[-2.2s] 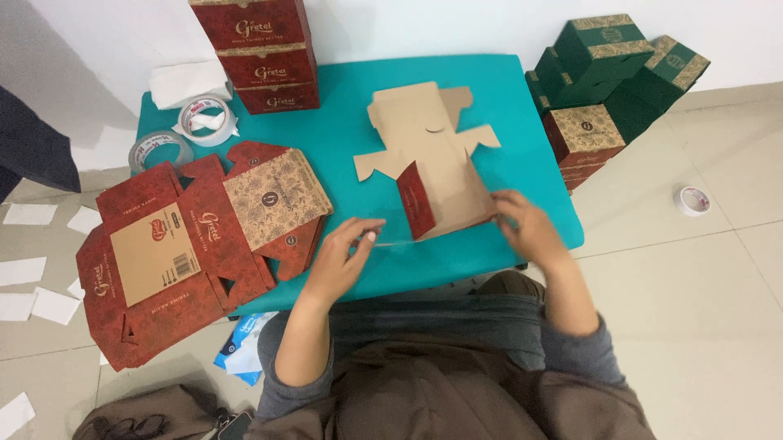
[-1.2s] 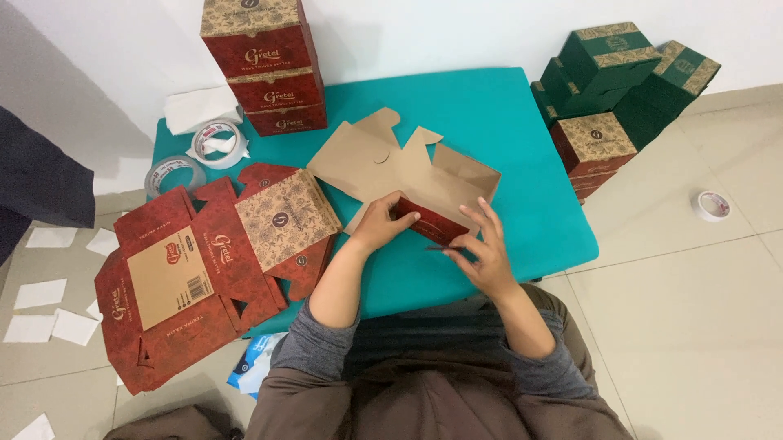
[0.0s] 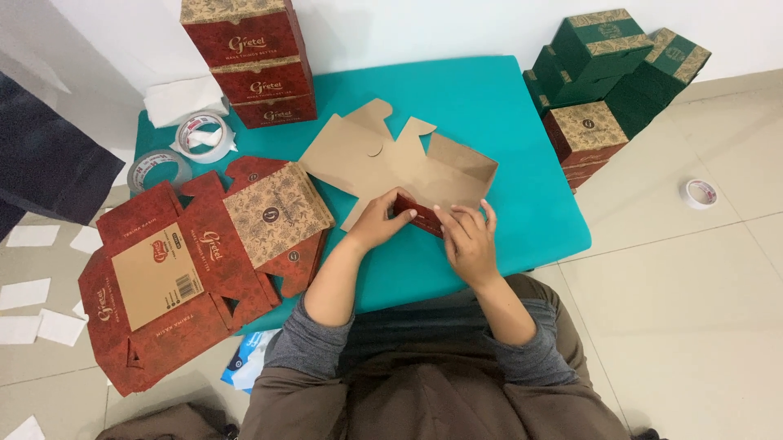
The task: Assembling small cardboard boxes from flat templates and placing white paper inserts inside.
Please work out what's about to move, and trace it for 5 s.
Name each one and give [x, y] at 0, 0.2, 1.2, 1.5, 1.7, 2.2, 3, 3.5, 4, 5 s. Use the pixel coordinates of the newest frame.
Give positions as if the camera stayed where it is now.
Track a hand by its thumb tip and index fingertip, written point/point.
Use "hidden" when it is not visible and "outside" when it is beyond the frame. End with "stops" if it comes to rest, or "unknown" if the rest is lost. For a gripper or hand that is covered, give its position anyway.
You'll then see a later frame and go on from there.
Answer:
red cardboard box with brown interior: [426, 181] [426, 180] [447, 160] [456, 157] [431, 164] [423, 164] [416, 167] [419, 170] [414, 167] [413, 167]
left hand: [413, 212]/[414, 205] [411, 214]/[414, 201] [367, 186]/[363, 162] [363, 181]/[362, 161] [368, 184]/[364, 161] [403, 201]/[397, 201] [388, 194]/[382, 203] [389, 193]/[384, 205] [389, 197]/[383, 207] [385, 204]/[385, 204]
right hand: [443, 223]/[434, 207] [437, 226]/[437, 208] [489, 206]/[490, 204] [424, 213]/[417, 204] [399, 224]/[390, 196] [466, 215]/[479, 192] [462, 220]/[455, 203] [439, 204]/[437, 202] [416, 202]/[415, 200] [467, 219]/[489, 195]

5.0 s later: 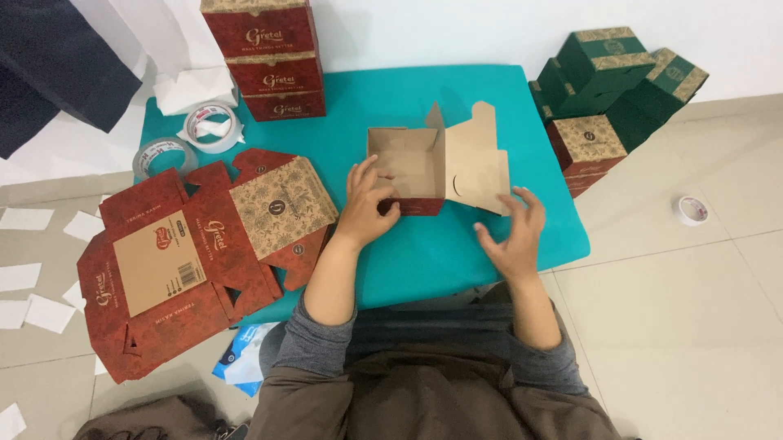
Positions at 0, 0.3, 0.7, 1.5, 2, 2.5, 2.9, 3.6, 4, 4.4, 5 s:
red cardboard box with brown interior: [426, 169] [429, 169] [424, 180] [418, 166] [413, 153] [418, 151] [430, 155] [422, 166] [422, 165] [423, 163] [430, 168]
left hand: [396, 204]/[396, 204] [383, 195]/[385, 187] [369, 180]/[354, 152] [339, 161]/[337, 142] [380, 195]/[390, 173] [382, 181]/[395, 177] [379, 187]/[393, 167] [401, 190]/[392, 191] [411, 201]/[409, 196] [415, 200]/[420, 191] [401, 192]/[405, 191]
right hand: [476, 223]/[499, 200] [476, 231]/[475, 227] [407, 249]/[408, 243] [473, 181]/[474, 183] [431, 199]/[430, 185] [463, 175]/[457, 173] [444, 195]/[439, 191] [435, 204]/[427, 197] [433, 204]/[426, 199] [432, 203]/[424, 200] [412, 216]/[413, 200]

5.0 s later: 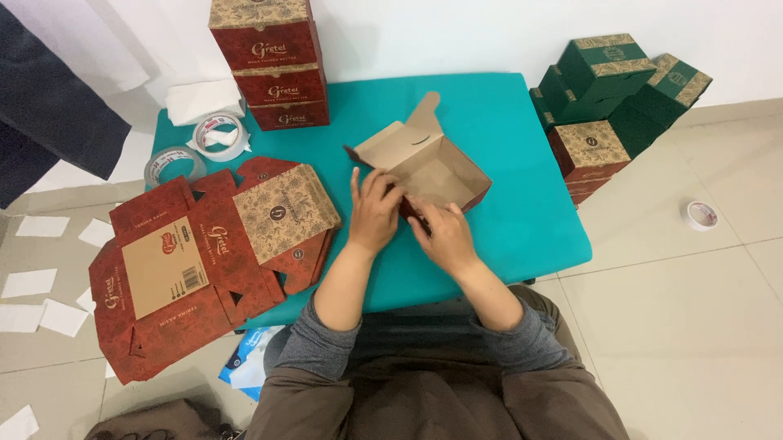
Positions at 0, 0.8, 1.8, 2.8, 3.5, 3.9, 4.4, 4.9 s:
red cardboard box with brown interior: [428, 171] [418, 195] [417, 173] [418, 184] [412, 173] [420, 182] stops
left hand: [399, 195]/[403, 195] [360, 171]/[355, 164] [381, 147]/[379, 140] [385, 147]/[385, 141] [367, 120]/[379, 126] [389, 132]/[383, 109] [379, 116]/[383, 112] [403, 123]/[399, 115]
right hand: [410, 218]/[410, 203] [485, 168]/[478, 157] [452, 144]/[476, 109] [443, 154]/[442, 128] [432, 136]/[438, 99] [454, 101]/[454, 118] [456, 104]/[446, 106] [412, 108]/[416, 109]

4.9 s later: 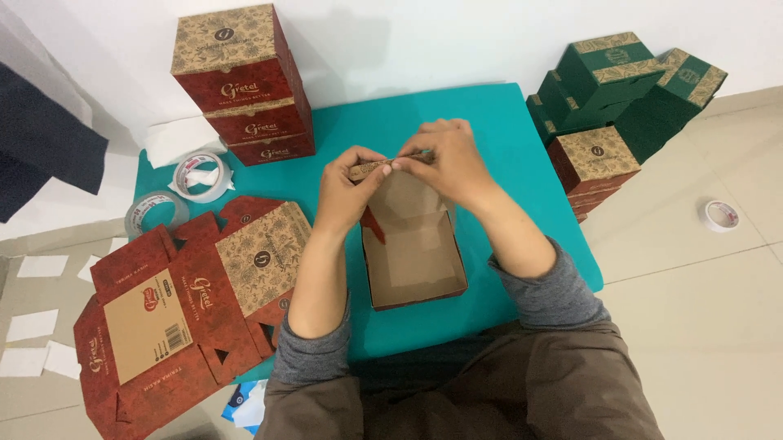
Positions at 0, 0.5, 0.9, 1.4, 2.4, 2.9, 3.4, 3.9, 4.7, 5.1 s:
red cardboard box with brown interior: [411, 235] [410, 230] [410, 227] [411, 228] [411, 221] [407, 220] [412, 249] stops
white paper insert: hidden hidden hidden [178, 136] [171, 111] [315, 200] [416, 247] [415, 256] [410, 270] [401, 266]
left hand: [389, 172]/[384, 164] [365, 159]/[372, 154] [338, 186]/[339, 150] [158, 170]/[162, 163] [144, 122]/[147, 124] [271, 224]/[277, 218] [387, 247]/[390, 249] [390, 256]/[394, 253] [389, 251]/[393, 246] [383, 302]/[381, 283]
right hand: [396, 158]/[402, 159] [444, 145]/[441, 152] [473, 172]/[470, 166] [466, 169]/[465, 163] [462, 160]/[462, 152] [453, 170]/[454, 151] [449, 229]/[447, 199] [439, 249]/[428, 221] [432, 265]/[438, 261] [428, 274]/[413, 254]

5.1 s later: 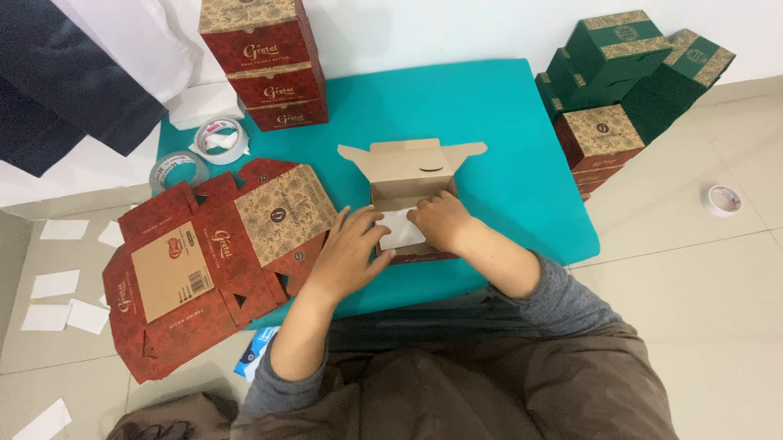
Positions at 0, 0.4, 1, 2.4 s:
left hand: [389, 250]/[387, 234] [381, 258]/[377, 246] [396, 261]/[381, 262] [402, 266]/[392, 248]
right hand: [431, 236]/[418, 217] [425, 237]/[420, 211] [409, 244]/[392, 222] [437, 237]/[456, 235]

